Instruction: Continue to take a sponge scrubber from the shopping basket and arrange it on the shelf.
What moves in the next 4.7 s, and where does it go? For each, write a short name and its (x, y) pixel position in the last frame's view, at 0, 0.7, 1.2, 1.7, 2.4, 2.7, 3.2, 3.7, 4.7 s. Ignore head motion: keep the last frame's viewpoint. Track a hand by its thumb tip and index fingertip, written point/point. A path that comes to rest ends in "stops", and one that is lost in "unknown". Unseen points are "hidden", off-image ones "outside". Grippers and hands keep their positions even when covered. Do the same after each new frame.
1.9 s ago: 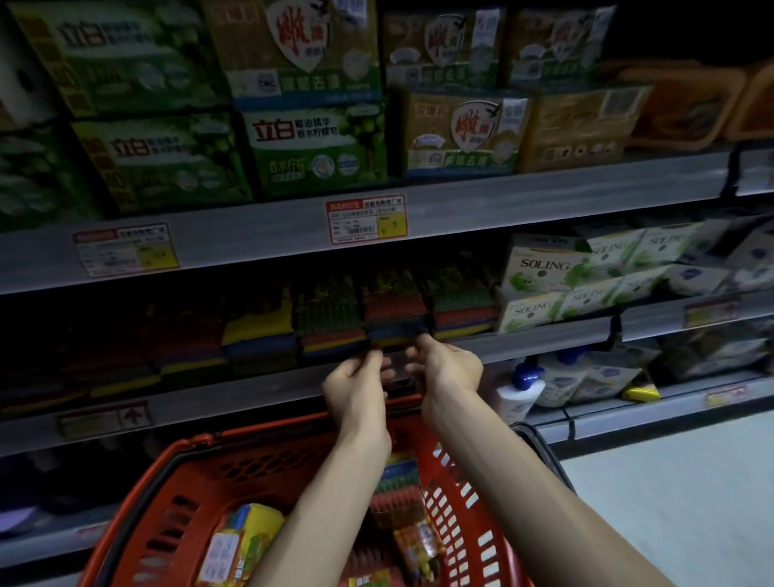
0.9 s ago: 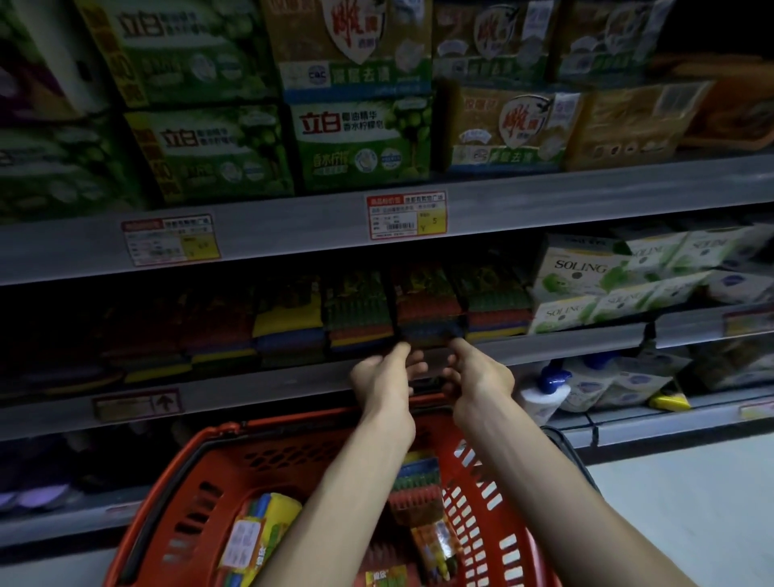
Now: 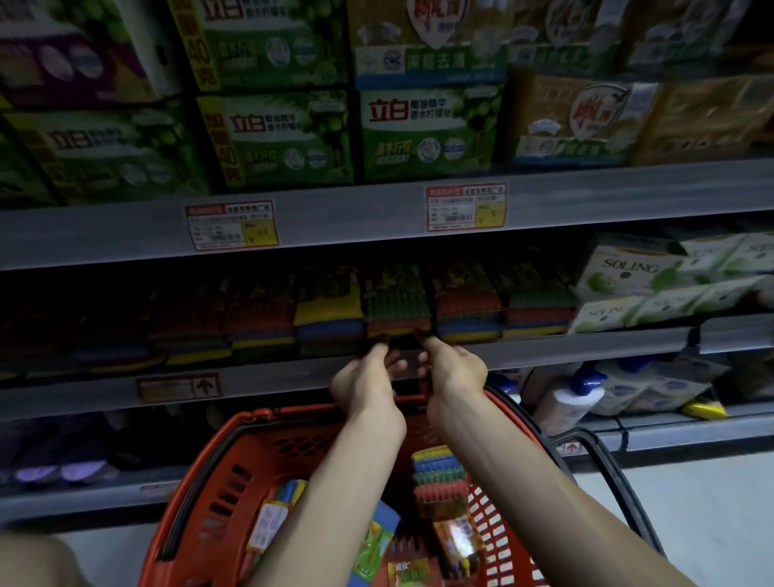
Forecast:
left hand: (384, 347)/(386, 353) (386, 346)/(389, 352) (316, 358)/(319, 362) (312, 352)/(313, 359) (310, 350)/(313, 357) (295, 364)/(299, 368) (226, 374)/(227, 374) (236, 361)/(230, 365) (233, 358)/(234, 366)
right hand: (414, 338)/(422, 351) (423, 345)/(424, 356) (360, 364)/(357, 364) (351, 347)/(356, 356) (350, 348)/(357, 361) (340, 359)/(341, 369) (276, 374)/(273, 381) (278, 355)/(266, 365) (278, 354)/(271, 365)

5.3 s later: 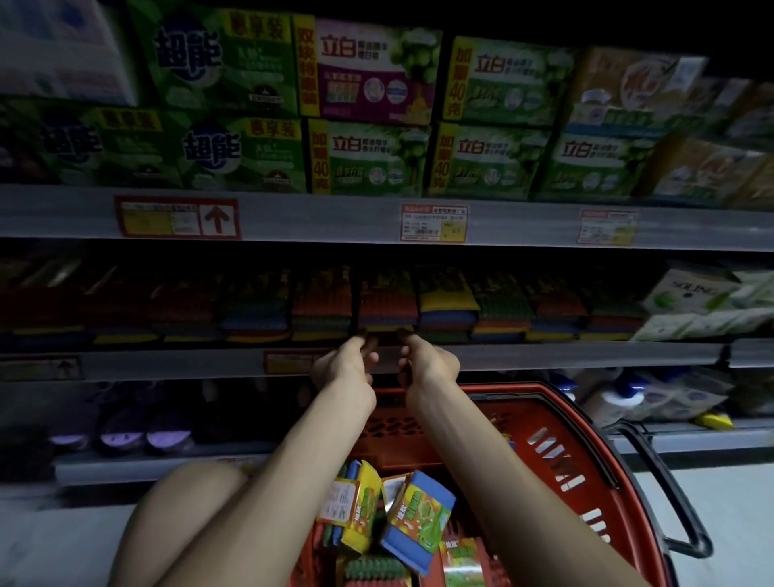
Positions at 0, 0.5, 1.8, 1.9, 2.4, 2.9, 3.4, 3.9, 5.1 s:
left hand: (366, 337)/(370, 347) (323, 346)/(321, 348) (306, 338)/(306, 341) (307, 337)/(308, 341) (254, 347)/(253, 349) (229, 340)/(230, 345) (234, 343)/(235, 347) (174, 348)/(178, 348) (170, 346)/(172, 341)
right hand: (400, 338)/(404, 347) (357, 348)/(355, 352) (335, 336)/(335, 343) (335, 336)/(334, 343) (284, 344)/(280, 348) (274, 336)/(274, 344) (268, 341)/(268, 350) (188, 345)/(188, 351) (185, 344)/(179, 352)

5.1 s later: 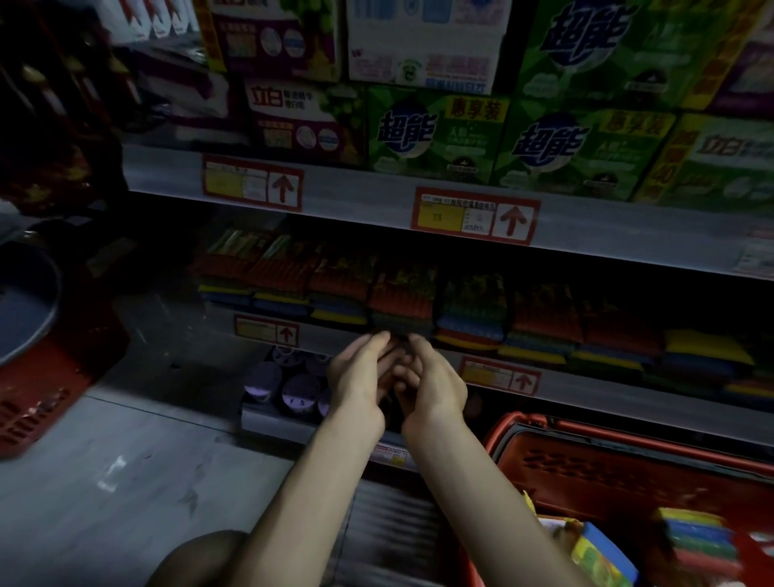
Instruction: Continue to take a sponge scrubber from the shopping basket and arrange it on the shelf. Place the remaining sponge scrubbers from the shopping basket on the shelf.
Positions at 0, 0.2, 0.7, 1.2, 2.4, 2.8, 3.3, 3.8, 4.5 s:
multicolor sponge scrubber pack with green and blue faces: (602, 558) (602, 558) (602, 558) (602, 558) (602, 558) (602, 558) (602, 558) (602, 558) outside
left hand: (389, 336)/(385, 330) (339, 329)/(353, 325) (325, 338)/(319, 311) (323, 330)/(318, 309) (280, 321)/(267, 296) (338, 351)/(337, 319) (569, 520)/(579, 468) outside outside/(627, 548)
right hand: (407, 337)/(401, 345) (405, 349)/(392, 338) (335, 343)/(348, 314) (347, 353)/(348, 318) (305, 337)/(307, 306) (385, 351)/(379, 319) (695, 544)/(682, 490) outside outside/(762, 574)

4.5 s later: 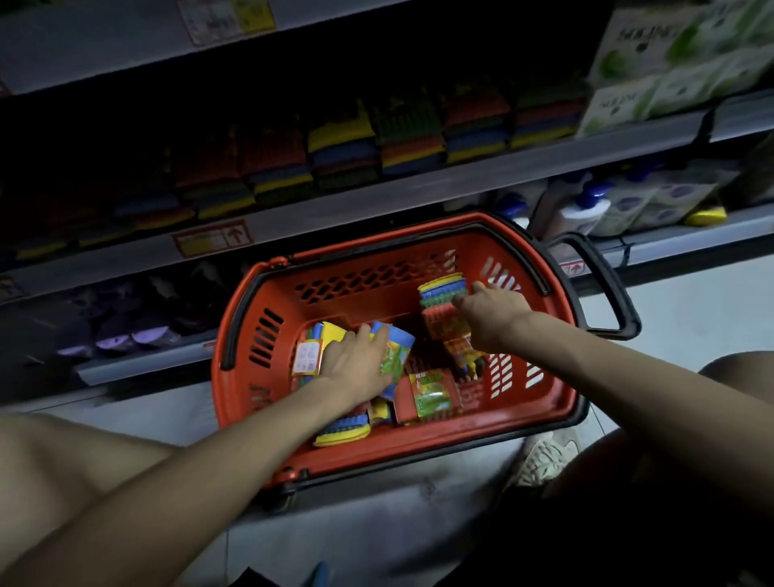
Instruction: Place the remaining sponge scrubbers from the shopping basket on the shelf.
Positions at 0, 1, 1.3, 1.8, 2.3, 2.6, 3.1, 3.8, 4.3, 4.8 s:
multicolor sponge scrubber pack with green and blue faces: (389, 356) (362, 323) (385, 325) (346, 300) (335, 233) (350, 206) (407, 177) (522, 122) (612, 60) (623, 9)
multicolor sponge scrubber pack with red face: (445, 307) (442, 307) (442, 307) (442, 308) (460, 253) (507, 227) (556, 294) (567, 296) (613, 227) (630, 195)
left hand: (394, 373)/(381, 326) (374, 359)/(343, 290) (385, 331)/(387, 327) (309, 284)/(346, 303) (295, 221)/(334, 224) (305, 199)/(341, 201) (372, 180)/(390, 183) (492, 139)/(486, 130) (610, 99)/(561, 78) (617, 75)/(579, 48)
right hand: (476, 328)/(456, 299) (450, 318)/(448, 278) (457, 323)/(432, 267) (427, 330)/(442, 293) (452, 252)/(492, 202) (526, 208)/(533, 176) (550, 198)/(513, 201) (560, 187)/(565, 144) (633, 119)/(638, 79) (664, 87)/(665, 36)

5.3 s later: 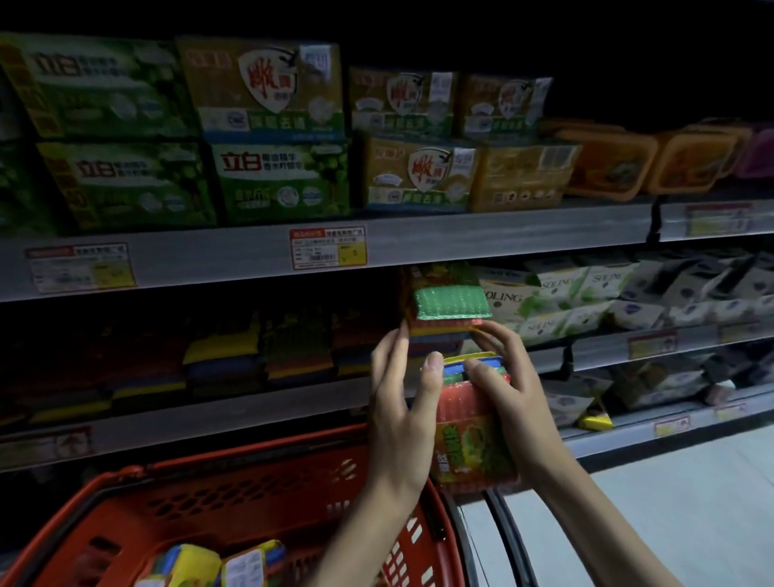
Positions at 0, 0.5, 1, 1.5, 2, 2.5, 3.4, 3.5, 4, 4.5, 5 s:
multicolor sponge scrubber pack with red face: (472, 424) (469, 405) (472, 402) (473, 407) (490, 411) (427, 466) (366, 392) (372, 388) (407, 425) (350, 360) (377, 331)
left hand: (438, 353)/(418, 317) (443, 347)/(411, 315) (439, 333)/(416, 311) (435, 338)/(406, 313) (430, 379)/(423, 358) (457, 505)/(427, 429) (362, 371)/(368, 378) (367, 379)/(368, 375) (361, 427)/(355, 385) (316, 406)/(308, 389) (355, 386)/(335, 351)
right hand: (468, 366)/(471, 321) (463, 351)/(469, 310) (463, 343)/(475, 301) (464, 349)/(469, 305) (509, 348)/(500, 325) (470, 367)/(426, 375) (398, 451)/(410, 405) (399, 444)/(411, 401) (441, 403)/(454, 371) (392, 431)/(418, 400) (388, 434)/(408, 370)

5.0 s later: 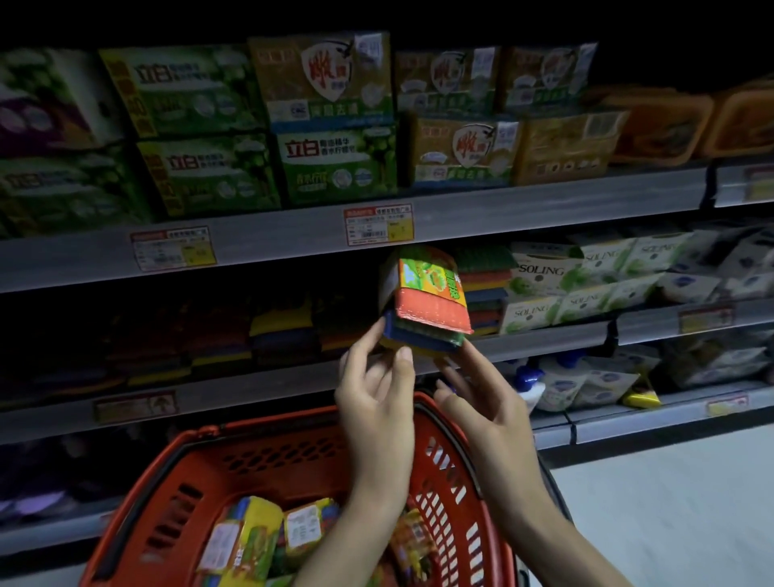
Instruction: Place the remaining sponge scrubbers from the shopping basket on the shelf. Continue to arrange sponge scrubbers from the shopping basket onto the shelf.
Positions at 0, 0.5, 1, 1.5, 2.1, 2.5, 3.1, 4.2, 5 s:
multicolor sponge scrubber pack with red face: (424, 300) (411, 290) stops
left hand: (406, 350)/(387, 319) (395, 350)/(370, 308) (405, 330)/(372, 297) (406, 325)/(373, 297) (402, 326)/(369, 297) (408, 331)/(376, 297) (401, 328)/(368, 298) (309, 462)/(312, 416) outside/(248, 563)
right hand: (437, 394)/(455, 335) (425, 372)/(444, 309) (429, 343)/(447, 288) (430, 334)/(444, 290) (425, 335)/(444, 290) (428, 338)/(445, 293) (430, 337)/(447, 291) (342, 451)/(368, 392) outside/(337, 545)

